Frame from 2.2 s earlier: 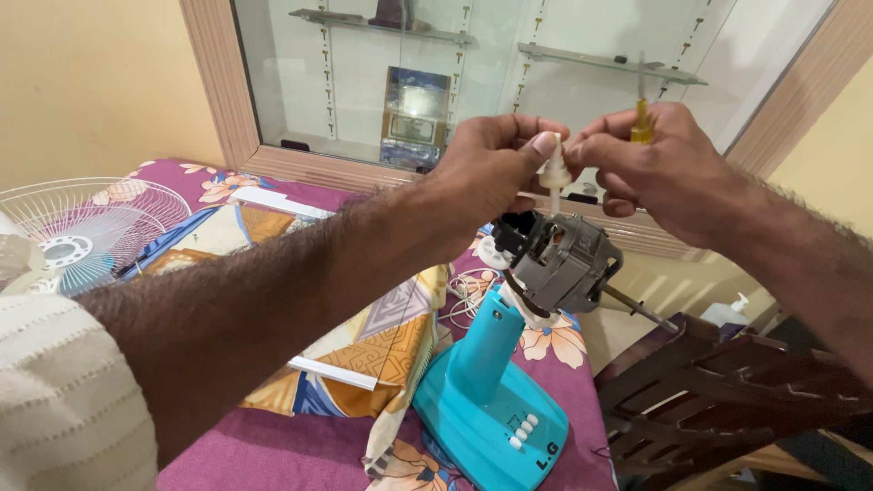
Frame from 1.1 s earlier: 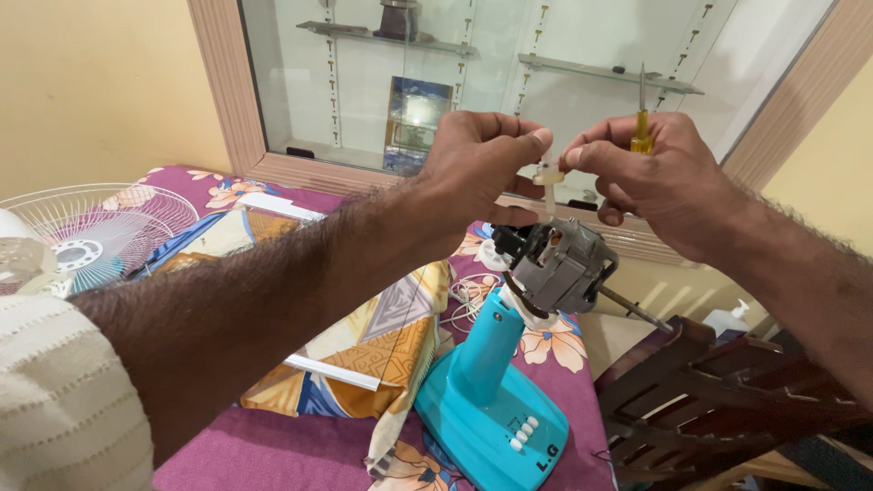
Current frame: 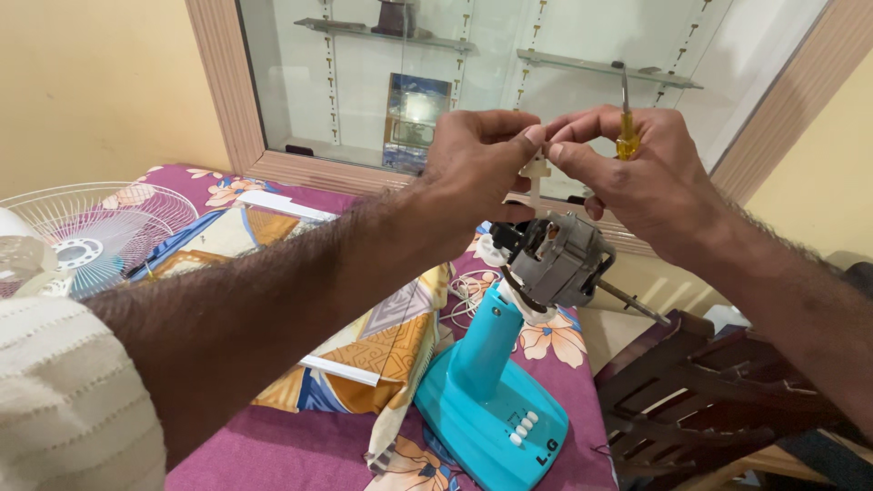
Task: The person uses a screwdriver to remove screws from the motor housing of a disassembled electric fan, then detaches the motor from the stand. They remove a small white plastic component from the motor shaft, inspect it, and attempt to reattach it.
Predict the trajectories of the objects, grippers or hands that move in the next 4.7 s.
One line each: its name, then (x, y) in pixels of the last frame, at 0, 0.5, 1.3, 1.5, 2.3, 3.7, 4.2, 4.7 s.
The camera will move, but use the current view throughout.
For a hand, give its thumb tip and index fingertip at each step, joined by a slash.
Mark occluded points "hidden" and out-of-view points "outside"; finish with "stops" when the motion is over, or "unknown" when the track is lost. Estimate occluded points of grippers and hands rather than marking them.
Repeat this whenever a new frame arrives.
small white plastic gear shaft: (536, 166) (542, 160) (542, 159) (541, 161) (527, 171) (527, 184) (590, 198) (591, 218)
yellow-handled screwdriver: (628, 136) (637, 135) (652, 120) (653, 120) (615, 130) (645, 144) (724, 184) (734, 226)
left hand: (541, 130)/(540, 131) (545, 124)/(547, 130) (547, 126)/(554, 125) (550, 125)/(558, 122) (521, 140)/(530, 142) (525, 165)/(529, 142) (588, 178)/(591, 166) (594, 189)/(602, 179)
right hand: (558, 149)/(552, 156) (561, 146)/(557, 146) (572, 150)/(565, 150) (576, 153)/(568, 146) (547, 163)/(537, 154) (547, 176)/(541, 168) (617, 195)/(610, 185) (606, 216)/(607, 205)

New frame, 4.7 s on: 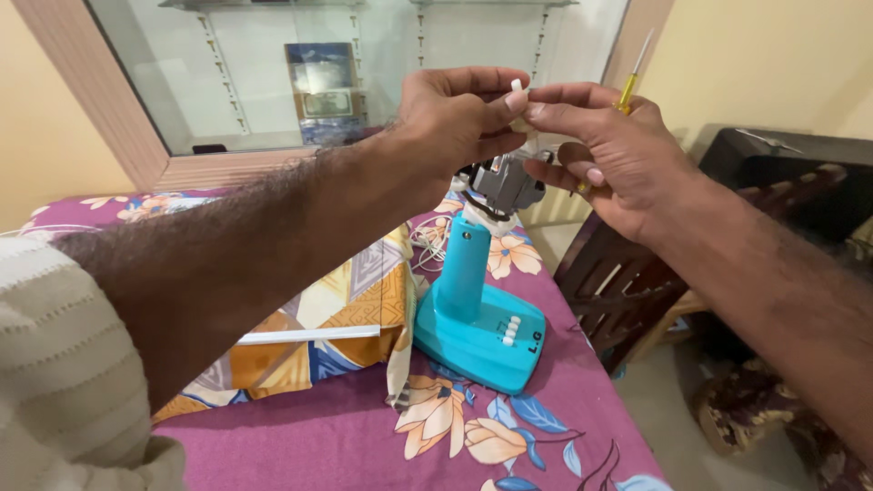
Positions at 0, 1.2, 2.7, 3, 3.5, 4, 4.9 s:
small white plastic gear shaft: (522, 120) (561, 150) (425, 153) (420, 152) (416, 149) (450, 139) (475, 108)
yellow-handled screwdriver: (628, 93) (679, 127) (518, 131) (506, 124) (502, 135) (535, 125) (560, 88)
left hand: (519, 95)/(522, 87) (566, 129)/(569, 114) (428, 125)/(442, 116) (423, 122)/(440, 112) (416, 117)/(435, 114) (452, 109)/(466, 108) (471, 77)/(483, 79)
right hand: (535, 111)/(533, 104) (575, 150)/(577, 142) (425, 155)/(448, 133) (419, 153)/(437, 138) (413, 144)/(434, 141) (450, 137)/(464, 130) (487, 111)/(486, 102)

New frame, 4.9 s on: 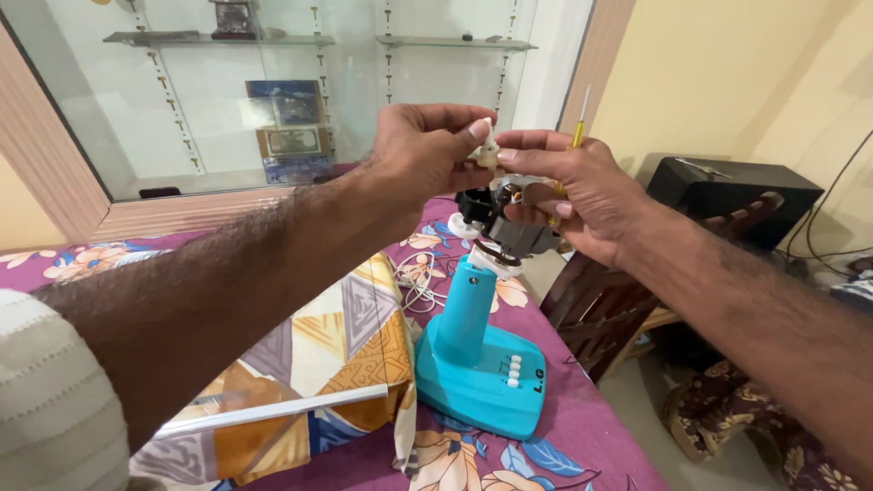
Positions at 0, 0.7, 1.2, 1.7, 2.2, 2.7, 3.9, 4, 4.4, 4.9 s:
small white plastic gear shaft: (488, 154) (497, 154) (496, 154) (497, 156) (497, 158) (487, 154) (233, 143) (215, 142) (165, 133) (183, 146)
yellow-handled screwdriver: (578, 135) (582, 136) (583, 135) (583, 138) (582, 137) (571, 129) (312, 103) (291, 99) (238, 89) (238, 134)
left hand: (484, 124)/(492, 125) (487, 159)/(497, 126) (486, 154)/(493, 127) (489, 155)/(495, 127) (494, 159)/(500, 125) (482, 135)/(487, 131) (236, 151)/(232, 115) (221, 151)/(214, 112) (162, 145)/(159, 98) (182, 161)/(176, 118)
right hand: (508, 159)/(498, 147) (512, 160)/(504, 154) (514, 161)/(506, 155) (514, 161)/(506, 154) (517, 162)/(507, 154) (503, 156)/(494, 150) (238, 144)/(248, 134) (215, 146)/(229, 130) (165, 125)/(199, 113) (218, 153)/(217, 135)

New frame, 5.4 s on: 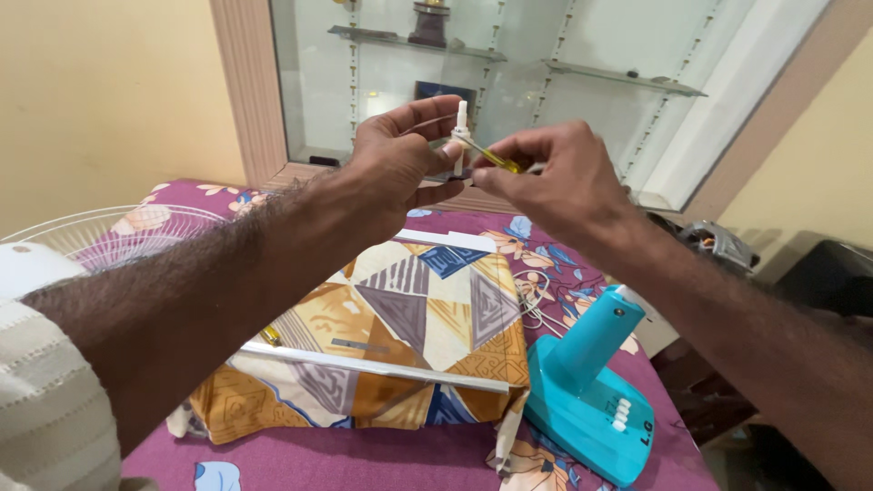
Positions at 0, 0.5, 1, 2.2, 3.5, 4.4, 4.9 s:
small white plastic gear shaft: (461, 138) (548, 177) (554, 208) (519, 217) (543, 228) (654, 227) (683, 216)
yellow-handled screwdriver: (499, 161) (678, 220) (628, 317) (563, 371) (588, 333) (757, 234) (789, 217)
orange geometric-patterned cloth: (368, 322) (368, 322) (368, 322) (389, 339) (411, 339) stops
left hand: (458, 148)/(461, 112) (542, 185)/(555, 148) (545, 219)/(564, 180) (512, 227)/(525, 194) (541, 238)/(551, 204) (653, 234)/(651, 199) (684, 227)/(679, 189)
right hand: (481, 179)/(485, 173) (661, 177)/(636, 214) (572, 332)/(564, 313) (534, 399)/(548, 397) (548, 340)/(553, 341) (686, 228)/(675, 224) (717, 218)/(701, 216)

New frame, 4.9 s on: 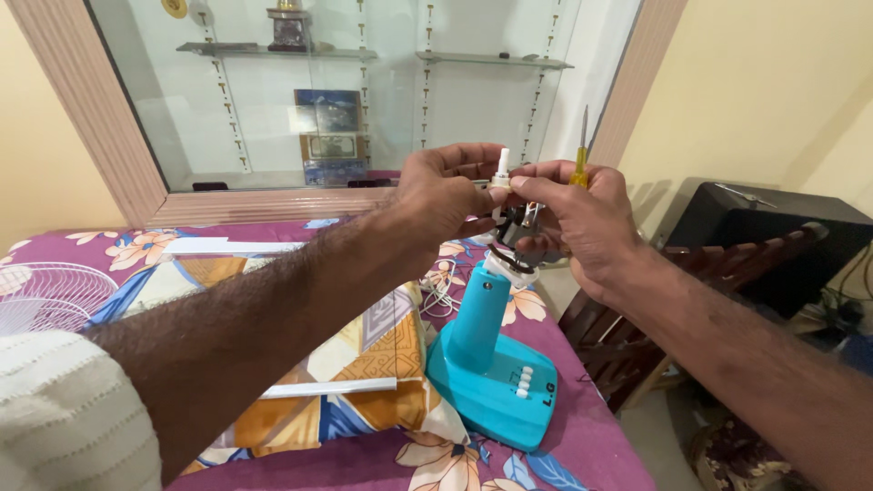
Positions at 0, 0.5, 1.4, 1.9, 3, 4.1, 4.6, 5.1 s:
small white plastic gear shaft: (501, 183) (510, 176) (527, 175) (521, 179) (532, 183) (514, 170) (540, 164) (544, 168)
yellow-handled screwdriver: (580, 168) (588, 156) (603, 158) (598, 167) (614, 173) (594, 156) (623, 148) (627, 151)
left hand: (503, 193)/(500, 158) (512, 182)/(511, 152) (529, 183)/(529, 154) (523, 184)/(526, 155) (534, 191)/(543, 160) (517, 178)/(523, 146) (540, 175)/(548, 141) (546, 176)/(551, 147)
right hand: (521, 180)/(515, 180) (533, 172)/(527, 171) (548, 174)/(543, 170) (539, 176)/(536, 175) (550, 182)/(550, 184) (532, 171)/(534, 170) (558, 164)/(559, 163) (563, 169)/(562, 168)

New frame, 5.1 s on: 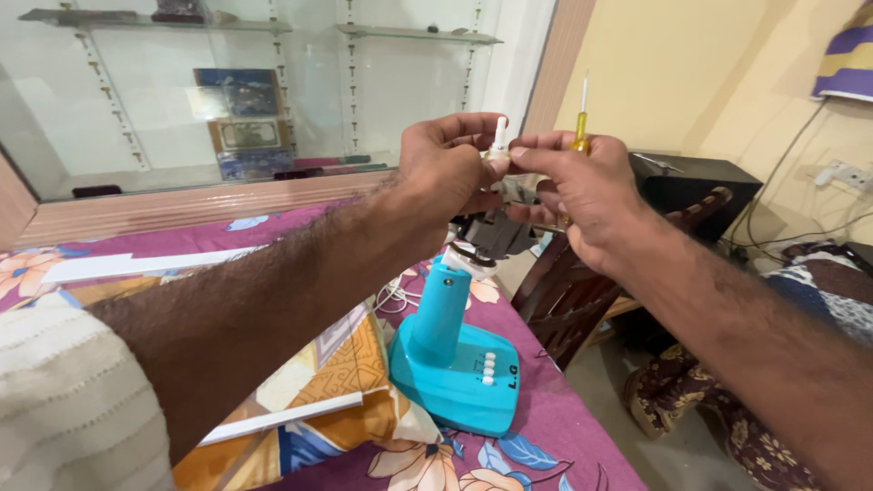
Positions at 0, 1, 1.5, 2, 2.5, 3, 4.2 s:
small white plastic gear shaft: (498, 153) (432, 189) (413, 174) (428, 163) (437, 147) (519, 156) (407, 152)
yellow-handled screwdriver: (581, 132) (505, 155) (483, 136) (494, 120) (504, 100) (594, 113) (466, 103)
left hand: (500, 161)/(501, 129) (432, 198)/(438, 163) (415, 183)/(418, 153) (433, 169)/(433, 141) (438, 157)/(440, 124) (522, 164)/(521, 132) (411, 163)/(407, 129)
right hand: (519, 153)/(516, 152) (444, 171)/(443, 169) (427, 160)/(424, 159) (439, 147)/(436, 144) (449, 130)/(444, 127) (532, 142)/(528, 137) (414, 134)/(409, 131)

